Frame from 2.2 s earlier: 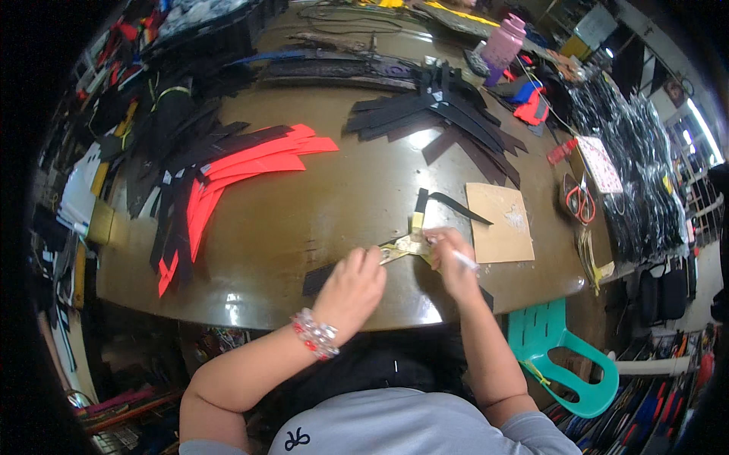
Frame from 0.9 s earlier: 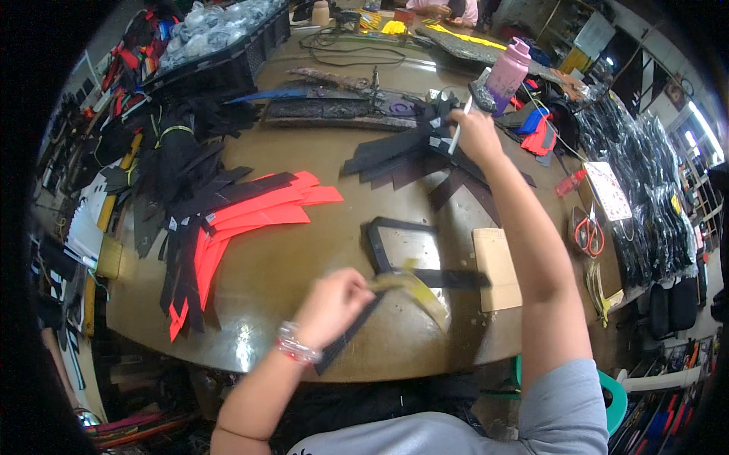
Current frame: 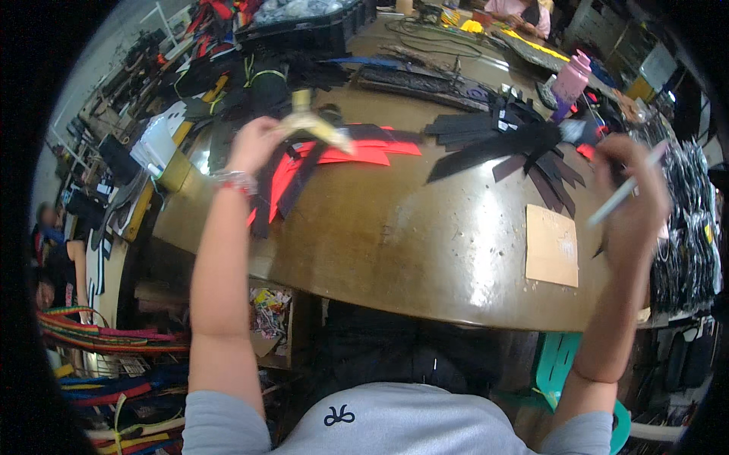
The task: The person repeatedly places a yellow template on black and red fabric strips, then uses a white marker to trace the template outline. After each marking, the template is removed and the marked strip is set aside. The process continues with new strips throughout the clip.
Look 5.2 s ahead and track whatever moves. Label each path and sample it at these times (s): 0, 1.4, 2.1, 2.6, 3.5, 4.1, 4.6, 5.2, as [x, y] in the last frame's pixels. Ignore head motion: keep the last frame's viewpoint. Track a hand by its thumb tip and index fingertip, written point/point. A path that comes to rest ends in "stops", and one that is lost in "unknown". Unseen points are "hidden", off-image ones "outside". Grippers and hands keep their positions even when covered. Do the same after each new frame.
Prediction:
yellow Y-shaped template: [304, 121] [488, 281] [467, 256] [468, 251] [466, 261] [462, 257] stops
white marker: [627, 185] [498, 306] [480, 281] [479, 278] [508, 246] [532, 303] [525, 285] [470, 270]
black Y-shaped fabric strip: [305, 146] [267, 143] [280, 140] stops
black Y-shaped fabric strip: [567, 132] [469, 258] stops
left hand: [284, 131]/[280, 129] [265, 161]/[247, 149] [451, 262]/[451, 246] [453, 263]/[457, 249] [466, 240]/[475, 225] [479, 299]/[465, 278] [477, 288]/[470, 274] [431, 311]/[427, 278]
right hand: [599, 167]/[605, 157] [476, 283]/[479, 288] [471, 263]/[483, 257] [467, 270]/[473, 249] [486, 235]/[491, 238] [516, 294]/[517, 292] [506, 273]/[500, 273] [446, 254]/[459, 262]

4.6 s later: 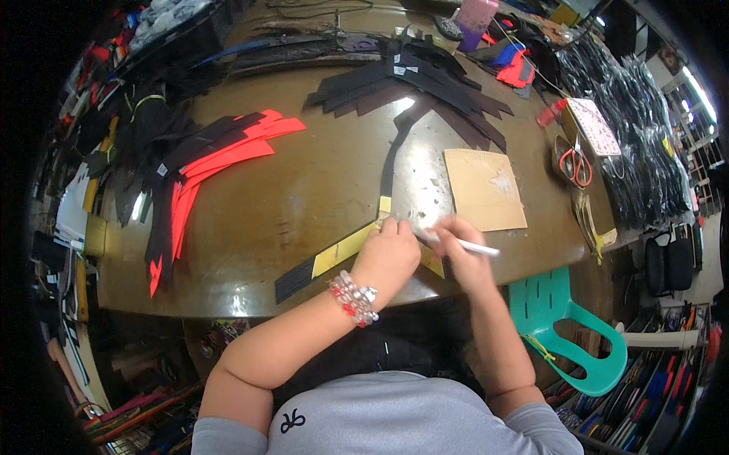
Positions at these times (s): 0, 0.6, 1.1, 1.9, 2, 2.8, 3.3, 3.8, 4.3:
yellow Y-shaped template: [383, 225] [377, 229] [389, 229] [148, 166] [149, 171] [384, 234] [372, 252] [378, 229] [383, 233]
white marker: [461, 243] [389, 246] [339, 245] [432, 82] [447, 180] [405, 250] [398, 256] [396, 246] [430, 196]
black Y-shaped fabric strip: [383, 224] [383, 224] [383, 224] [157, 177] stops
black Y-shaped fabric strip: [400, 71] [400, 71] [400, 71] [395, 71] [401, 154] [383, 247] [375, 251] [381, 230] [383, 229]
left hand: [409, 259]/[397, 245] [363, 298]/[347, 265] [376, 304]/[356, 269] [152, 198]/[147, 200] [175, 204]/[167, 207] [377, 250]/[375, 222] [365, 270]/[359, 244] [369, 244]/[370, 219] [379, 209]/[372, 197]
right hand: [435, 236]/[429, 238] [357, 235]/[374, 240] [312, 246]/[322, 244] [423, 95]/[423, 79] [418, 184]/[422, 162] [395, 242]/[401, 233] [390, 254]/[390, 247] [386, 242]/[389, 215] [403, 197]/[409, 198]

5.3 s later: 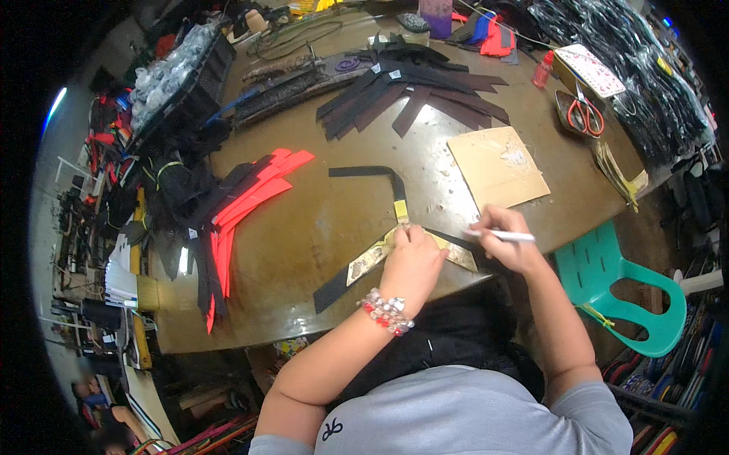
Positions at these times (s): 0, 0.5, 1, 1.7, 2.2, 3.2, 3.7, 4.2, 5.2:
yellow Y-shaped template: [402, 230] [402, 231] [401, 236] [417, 234] [403, 215] [329, 198] [422, 250] [407, 236] [407, 234]
white marker: [501, 235] [502, 240] [431, 239] [369, 292] [413, 68] [446, 243] [452, 264] [441, 249] [442, 191]
black Y-shaped fabric strip: [403, 229] [403, 229] [403, 229] [403, 229] [392, 212] [201, 218] stops
black Y-shaped fabric strip: hidden hidden hidden [364, 78] [399, 72] [390, 238] [422, 242] [404, 233] [400, 230]
left hand: [447, 257]/[418, 247] [446, 246]/[424, 243] [369, 285]/[371, 272] [420, 315]/[411, 287] [377, 237]/[364, 235] [338, 270]/[295, 225] [426, 206]/[423, 190] [391, 233]/[382, 219] [399, 215]/[389, 202]
right hand: [477, 235]/[477, 237] [477, 240]/[474, 245] [416, 229]/[413, 221] [350, 290]/[363, 285] [408, 74]/[396, 63] [406, 247]/[407, 229] [438, 255]/[431, 241] [422, 239]/[418, 226] [414, 187]/[426, 192]

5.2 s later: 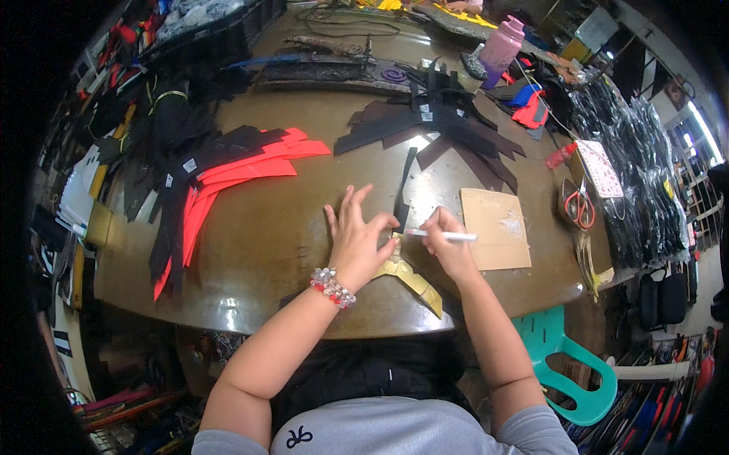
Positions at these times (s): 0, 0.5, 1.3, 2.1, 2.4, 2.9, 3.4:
yellow Y-shaped template: [395, 264] [394, 264] [391, 258] [398, 261] [393, 261] [397, 256] [153, 168]
white marker: [443, 235] [429, 243] [478, 319] [366, 280] [329, 321] [442, 125] [455, 250]
black Y-shaped fabric strip: [395, 260] [395, 260] [395, 260] [395, 260] [395, 260] [395, 256] [172, 179]
black Y-shaped fabric strip: [427, 115] [427, 115] [427, 115] [427, 115] [427, 115] [430, 116] [420, 224]
left hand: [393, 242]/[388, 227] [392, 239]/[388, 221] [412, 294]/[394, 279] [364, 327]/[353, 294] [382, 349]/[378, 316] [357, 269]/[344, 257] [171, 214]/[166, 215]
right hand: [419, 222]/[427, 231] [410, 239]/[410, 233] [457, 307]/[456, 306] [339, 274]/[358, 278] [314, 297]/[327, 293] [431, 131]/[431, 110] [422, 256]/[436, 236]

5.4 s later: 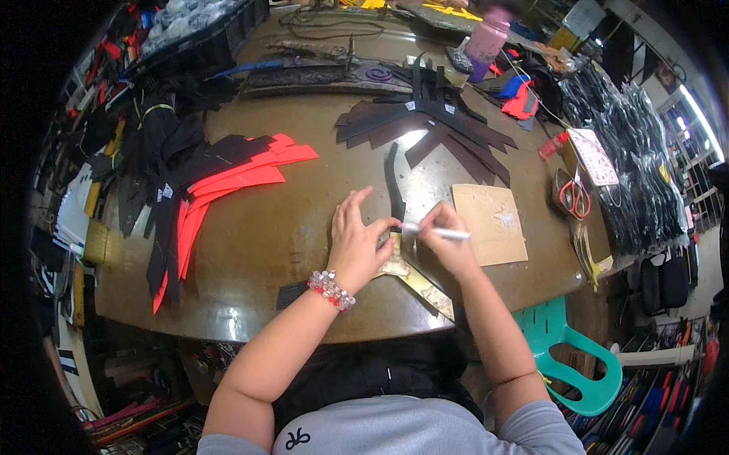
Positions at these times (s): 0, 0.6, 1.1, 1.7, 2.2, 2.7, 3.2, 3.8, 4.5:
yellow Y-shaped template: [395, 264] [392, 264] [386, 260] [389, 262] [391, 262] [397, 264] [404, 267] [140, 169] [414, 250]
white marker: [435, 231] [426, 241] [479, 315] [406, 282] [421, 268] [346, 294] [444, 113] [411, 269] [445, 276]
black Y-shaped fabric strip: [395, 260] [395, 260] [395, 260] [395, 260] [395, 260] [395, 260] [399, 267] [178, 176] [178, 176]
black Y-shaped fabric strip: [415, 107] [415, 107] [415, 107] [415, 107] [415, 107] [415, 107] [420, 105] [375, 253] [385, 266]
left hand: [388, 241]/[390, 224] [390, 244]/[387, 232] [433, 296]/[402, 278] [359, 287]/[366, 272] [363, 313]/[361, 290] [384, 333]/[377, 299] [371, 278]/[361, 266] [155, 234]/[154, 209] [367, 247]/[366, 233]
right hand: [425, 219]/[430, 219] [409, 234]/[402, 226] [458, 306]/[460, 303] [399, 268]/[398, 256] [391, 256]/[403, 258] [326, 286]/[339, 287] [435, 119]/[430, 101] [395, 272]/[399, 247] [413, 257]/[419, 269]

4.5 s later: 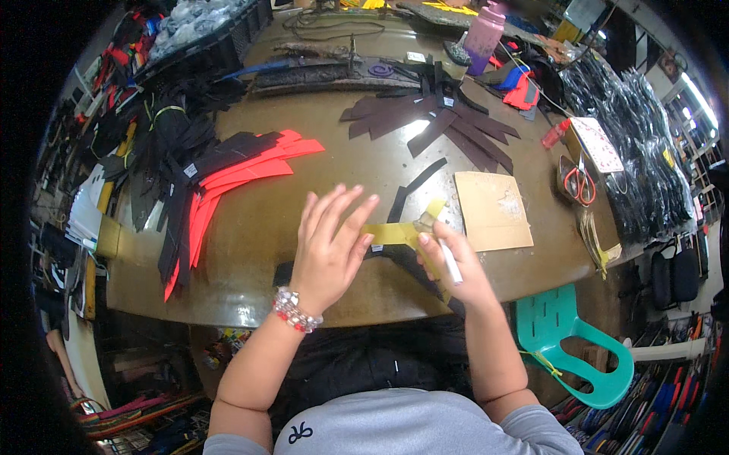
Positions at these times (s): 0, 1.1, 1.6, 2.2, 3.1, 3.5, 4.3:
yellow Y-shaped template: [417, 232] [389, 243] [395, 251] [389, 243] [386, 243] [391, 246] [391, 249]
white marker: [448, 257] [408, 263] [425, 221] [415, 224] [402, 258] [421, 250] [416, 190]
left hand: [370, 228]/[368, 215] [384, 227]/[377, 215] [388, 229]/[391, 211] [393, 268]/[391, 253] [371, 272]/[377, 254] [347, 293]/[345, 286] [367, 291]/[352, 262]
right hand: [416, 238]/[422, 251] [394, 263]/[391, 237] [407, 218]/[420, 220] [401, 224]/[399, 216] [393, 243]/[393, 236] [397, 232]/[407, 236] [383, 174]/[379, 167]

